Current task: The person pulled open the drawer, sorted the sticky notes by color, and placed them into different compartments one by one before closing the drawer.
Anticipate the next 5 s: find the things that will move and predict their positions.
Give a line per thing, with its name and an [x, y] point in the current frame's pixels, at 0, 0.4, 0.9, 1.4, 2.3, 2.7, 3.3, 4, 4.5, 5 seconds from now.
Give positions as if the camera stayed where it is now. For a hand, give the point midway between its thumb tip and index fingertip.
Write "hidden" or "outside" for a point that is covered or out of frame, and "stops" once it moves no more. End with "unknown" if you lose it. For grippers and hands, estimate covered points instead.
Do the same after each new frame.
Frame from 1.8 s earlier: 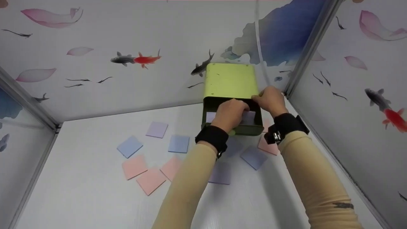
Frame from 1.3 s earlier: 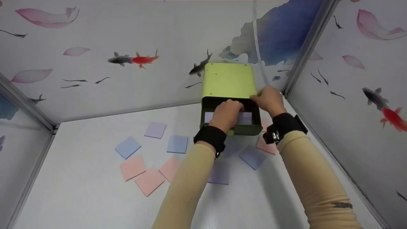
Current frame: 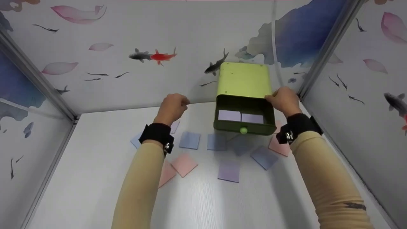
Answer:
purple sticky note pad: [174, 127] [174, 127] [174, 127] [169, 124] [173, 131] [174, 132] [172, 135] [175, 128] [178, 122] [189, 109]
left hand: [192, 106] [175, 119] [172, 131] [174, 133] [176, 135] [175, 134] [172, 128] [176, 119] [180, 112] [193, 99]

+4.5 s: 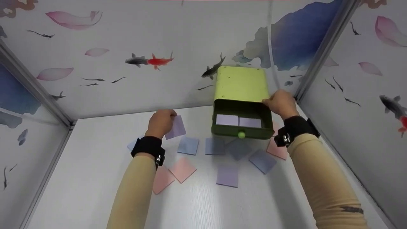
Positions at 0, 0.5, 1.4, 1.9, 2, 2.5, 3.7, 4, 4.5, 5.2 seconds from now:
purple sticky note pad: [175, 127] [186, 114] [226, 107] [231, 115] [232, 116] stops
left hand: [178, 117] [190, 103] [229, 98] [234, 108] [234, 109] [232, 114] [230, 106] [223, 100] stops
right hand: [269, 106] [270, 106] [269, 106] [270, 106] [270, 106] [270, 105] [269, 106] [270, 106] [269, 99] [244, 145]

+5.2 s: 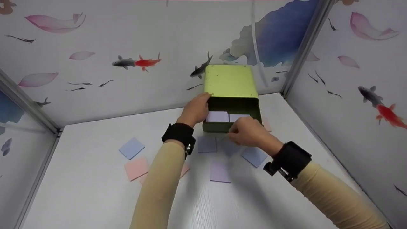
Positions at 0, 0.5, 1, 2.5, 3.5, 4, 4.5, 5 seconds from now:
green drawer with round knob: [232, 120] [233, 120] [233, 118] [232, 110] [232, 115] stops
right hand: [235, 140] [236, 144] [237, 134] [235, 124] [224, 162] [221, 171] stops

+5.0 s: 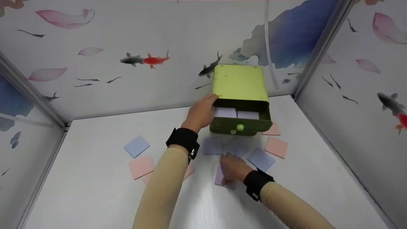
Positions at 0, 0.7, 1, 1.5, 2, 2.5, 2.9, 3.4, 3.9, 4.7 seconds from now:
purple sticky note pad: [223, 176] [225, 177] [226, 176] [234, 161] [244, 132] [255, 109] [252, 106] [248, 112] [246, 113] [245, 114]
right hand: [226, 175] [228, 168] [227, 166] [232, 151] [243, 120] [256, 96] [255, 93] [252, 106] [253, 110] [248, 107]

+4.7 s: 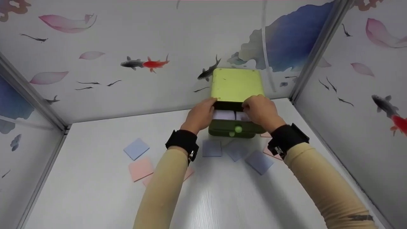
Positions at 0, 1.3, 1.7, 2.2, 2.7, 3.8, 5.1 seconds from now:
green drawer with round knob: [239, 121] [239, 121] [240, 121] [239, 117] [238, 111] stops
right hand: [246, 109] [242, 141] [243, 137] [243, 131] [239, 123] [239, 116] [239, 119]

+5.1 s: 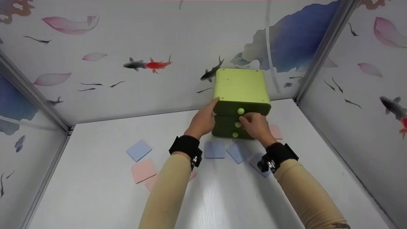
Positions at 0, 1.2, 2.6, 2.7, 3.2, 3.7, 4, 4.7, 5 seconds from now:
green drawer with round knob: [238, 122] [238, 124] [239, 131] [239, 132] [239, 136] stops
right hand: [243, 121] [239, 131] [242, 147] [242, 148] [242, 157] [242, 160] [242, 160] [243, 168] [254, 171]

